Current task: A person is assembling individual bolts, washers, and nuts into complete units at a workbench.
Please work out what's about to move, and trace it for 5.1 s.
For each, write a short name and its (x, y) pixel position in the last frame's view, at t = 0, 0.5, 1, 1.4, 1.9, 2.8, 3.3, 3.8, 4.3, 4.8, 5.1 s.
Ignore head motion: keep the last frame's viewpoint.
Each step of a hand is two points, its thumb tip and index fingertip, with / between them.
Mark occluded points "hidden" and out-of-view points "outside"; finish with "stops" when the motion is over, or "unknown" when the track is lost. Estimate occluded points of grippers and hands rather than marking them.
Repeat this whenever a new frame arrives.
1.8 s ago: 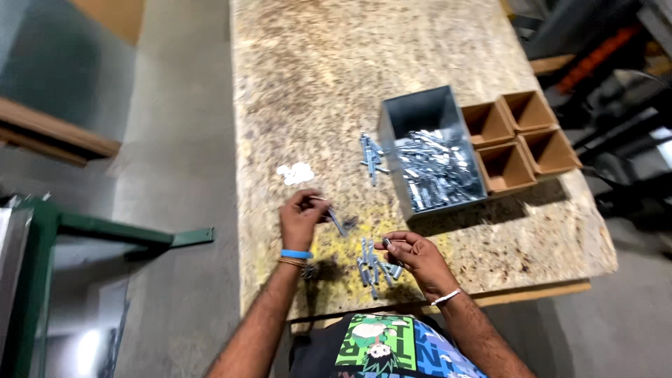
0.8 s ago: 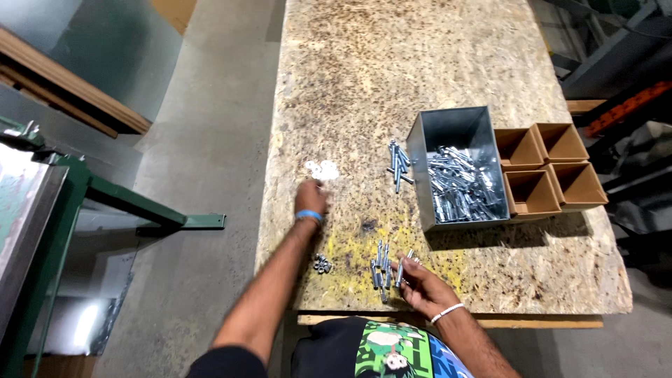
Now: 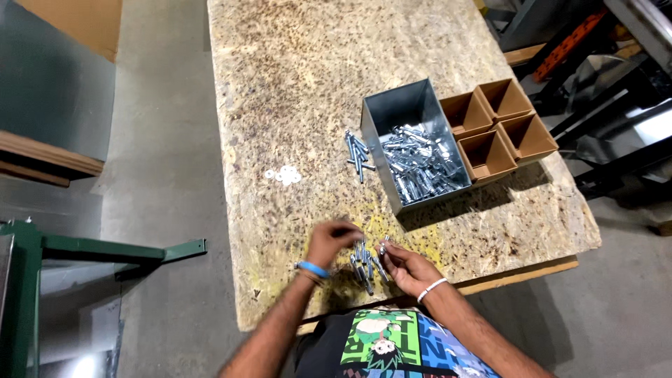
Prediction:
silver threaded bolt: (383, 250) (370, 253) (367, 254) (364, 255) (366, 253) (366, 257) (365, 256) (364, 255) (363, 254) (371, 256) (370, 254)
silver metal sleeve: (383, 252) (372, 256) (369, 258) (367, 258) (368, 256) hidden hidden hidden hidden (375, 258) (374, 256)
flat silver washer: (358, 232) (367, 252) (367, 253) (364, 254) (366, 252) hidden hidden hidden hidden hidden (363, 250)
silver hex nut: hidden hidden hidden hidden (294, 264) (360, 258) (358, 258) (355, 257) (353, 256) (358, 252) (361, 250)
left hand: (366, 236)/(362, 228) (364, 248)/(362, 242) (296, 271)/(295, 267) (295, 268)/(299, 262) (298, 270)/(296, 262) (361, 260)/(360, 251) (361, 259)/(359, 260) (359, 255)/(358, 251) (363, 256)/(355, 246) (362, 261)/(356, 258) (363, 258)/(353, 252)
right hand: (388, 247)/(382, 242) (372, 246)/(368, 243) (373, 249)/(370, 248) (370, 249)/(366, 247) (372, 248)/(369, 246) (367, 247)/(366, 246) stops

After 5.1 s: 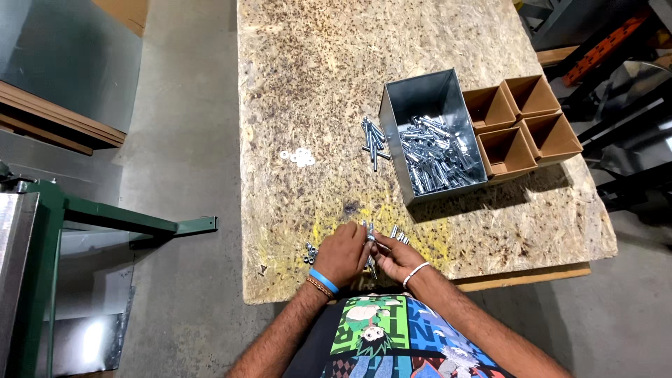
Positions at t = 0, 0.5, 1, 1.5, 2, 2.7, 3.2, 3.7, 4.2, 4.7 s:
silver threaded bolt: (378, 243) (390, 218) hidden hidden hidden hidden hidden hidden hidden hidden
silver metal sleeve: (382, 246) (393, 215) hidden hidden hidden hidden hidden hidden hidden hidden
flat silver washer: (372, 238) (382, 224) hidden hidden hidden hidden hidden hidden hidden hidden
silver hex nut: (370, 237) (380, 226) hidden hidden hidden hidden hidden hidden hidden hidden
silver threaded bolt: hidden hidden hidden hidden (367, 140) (356, 200) (351, 211) (348, 206) (365, 233) (377, 233)
silver metal sleeve: hidden hidden (392, 236) (392, 236) (406, 220) (385, 228) (371, 232) (364, 225) (369, 241) (379, 238)
left hand: (371, 245)/(362, 238) (368, 238)/(367, 226) (353, 246)/(349, 241) (361, 218)/(357, 219) (376, 151)/(364, 147) (364, 207)/(350, 186) (356, 214)/(341, 192) (351, 209)/(338, 186) (362, 220)/(365, 213) (293, 159)/(287, 150)
right hand: (373, 232)/(376, 236) (386, 212)/(396, 206) (446, 161)/(454, 137) (385, 236)/(399, 236) (410, 217)/(408, 214) (389, 231)/(393, 232) (373, 229)/(379, 235) (369, 228)/(364, 222) (364, 226)/(363, 212) (379, 232)/(374, 222)

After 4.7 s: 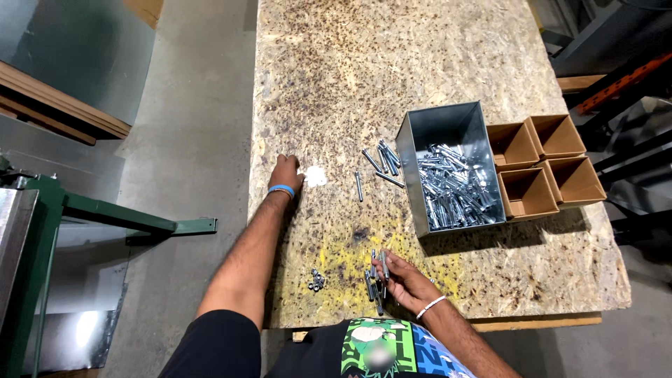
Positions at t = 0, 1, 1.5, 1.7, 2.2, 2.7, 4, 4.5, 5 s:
flat silver washer: (295, 174) (295, 176) (382, 278) (379, 279) (377, 269) (373, 267) hidden hidden hidden
silver hex nut: hidden hidden hidden hidden hidden (309, 270) (371, 275) hidden hidden
left hand: (303, 176)/(297, 166) (294, 180)/(297, 176) (385, 271)/(384, 267) (379, 269)/(379, 267) (319, 256)/(323, 253) (306, 277)/(312, 268) (368, 282)/(369, 277) (371, 284)/(374, 292) (372, 282)/(383, 279)
right hand: (387, 263)/(382, 250) (389, 265)/(385, 255) (382, 265)/(379, 259) (381, 266)/(378, 262) (384, 267)/(379, 263) (379, 262)/(375, 260) stops

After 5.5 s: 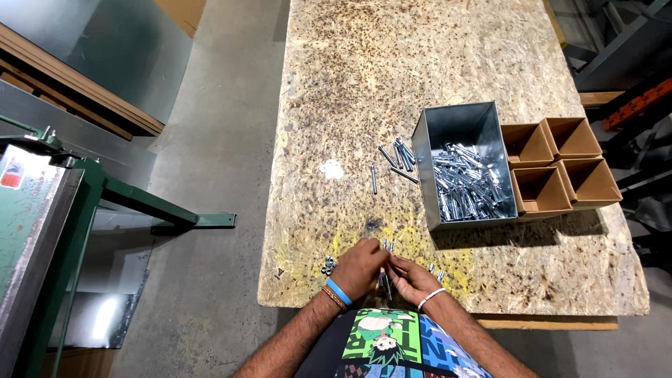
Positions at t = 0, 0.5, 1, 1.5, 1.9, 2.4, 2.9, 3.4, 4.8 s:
silver threaded bolt: (374, 180) (374, 180) (374, 180) (374, 180) (374, 180) (374, 180) (375, 176) (381, 209) (401, 279)
silver metal sleeve: hidden hidden (427, 280) (427, 280) (427, 280) (427, 280) (432, 263) (424, 261) (400, 283)
left hand: (381, 263)/(383, 258) (385, 266)/(381, 264) (377, 257)/(382, 242) (367, 237)/(370, 224) (378, 211)/(372, 210) (377, 236)/(372, 235) (382, 182)/(366, 169) (382, 213)/(379, 195) (337, 173)/(328, 166)
right hand: (390, 256)/(391, 254) (388, 256)/(391, 257) (406, 239)/(413, 227) (443, 205)/(441, 187) (434, 237)/(434, 229) (433, 272)/(438, 276) (425, 265)/(429, 264) (425, 253)/(421, 246) (403, 270)/(402, 266)

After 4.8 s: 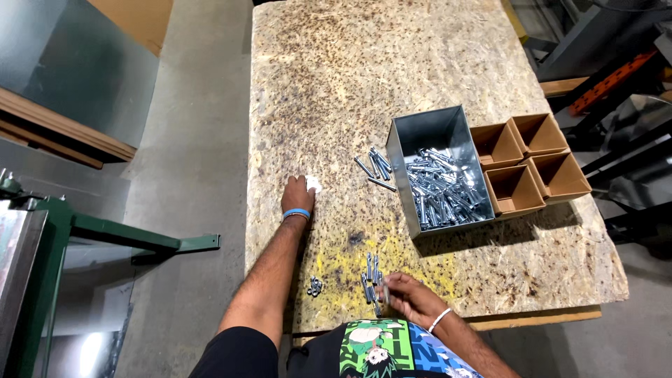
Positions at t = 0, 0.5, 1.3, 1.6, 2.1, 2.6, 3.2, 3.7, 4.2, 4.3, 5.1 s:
silver threaded bolt: (386, 293) (378, 307) (376, 288) (372, 290) (364, 292) (367, 291) (367, 293) (371, 290) (372, 291) (372, 291) hidden
silver metal sleeve: (386, 296) (379, 310) (379, 291) (377, 292) (373, 293) (370, 294) (370, 296) hidden hidden hidden hidden
flat silver washer: (309, 182) (325, 220) (372, 293) (367, 296) (359, 298) (367, 292) (366, 293) (369, 292) (371, 290) (371, 290) hidden
silver hex nut: hidden hidden hidden hidden hidden hidden (305, 289) (363, 296) (367, 296) (367, 296) (369, 290)
left hand: (314, 188)/(305, 182) (329, 219)/(331, 215) (370, 291)/(371, 287) (368, 293)/(368, 291) (361, 296)/(358, 290) (319, 293)/(314, 286) (306, 295)/(302, 289) (367, 302)/(364, 295) (367, 301)/(362, 300) (367, 301)/(362, 300) (368, 299)/(363, 291)
right hand: (388, 283)/(387, 280) (377, 302)/(371, 300) (375, 287)/(371, 284) (373, 287)/(367, 285) (367, 286)/(364, 287) (371, 286)/(368, 285) stops

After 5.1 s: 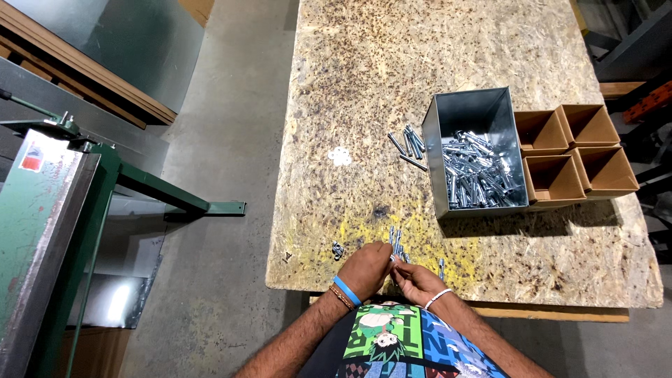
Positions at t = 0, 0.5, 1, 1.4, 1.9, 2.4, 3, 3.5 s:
left hand: (390, 267)/(387, 259) (396, 267)/(392, 264) (402, 262)/(401, 250) (403, 258)/(392, 253) (399, 279)/(407, 258) (402, 255)/(390, 250) (395, 247)/(385, 247) (390, 256)/(391, 249)
right hand: (395, 258)/(393, 259) (397, 255)/(394, 256) (399, 257)/(398, 256) (400, 258)/(398, 252) (401, 257)/(400, 255) (403, 253)/(401, 251) (402, 246)/(400, 246) (399, 247)/(398, 247)

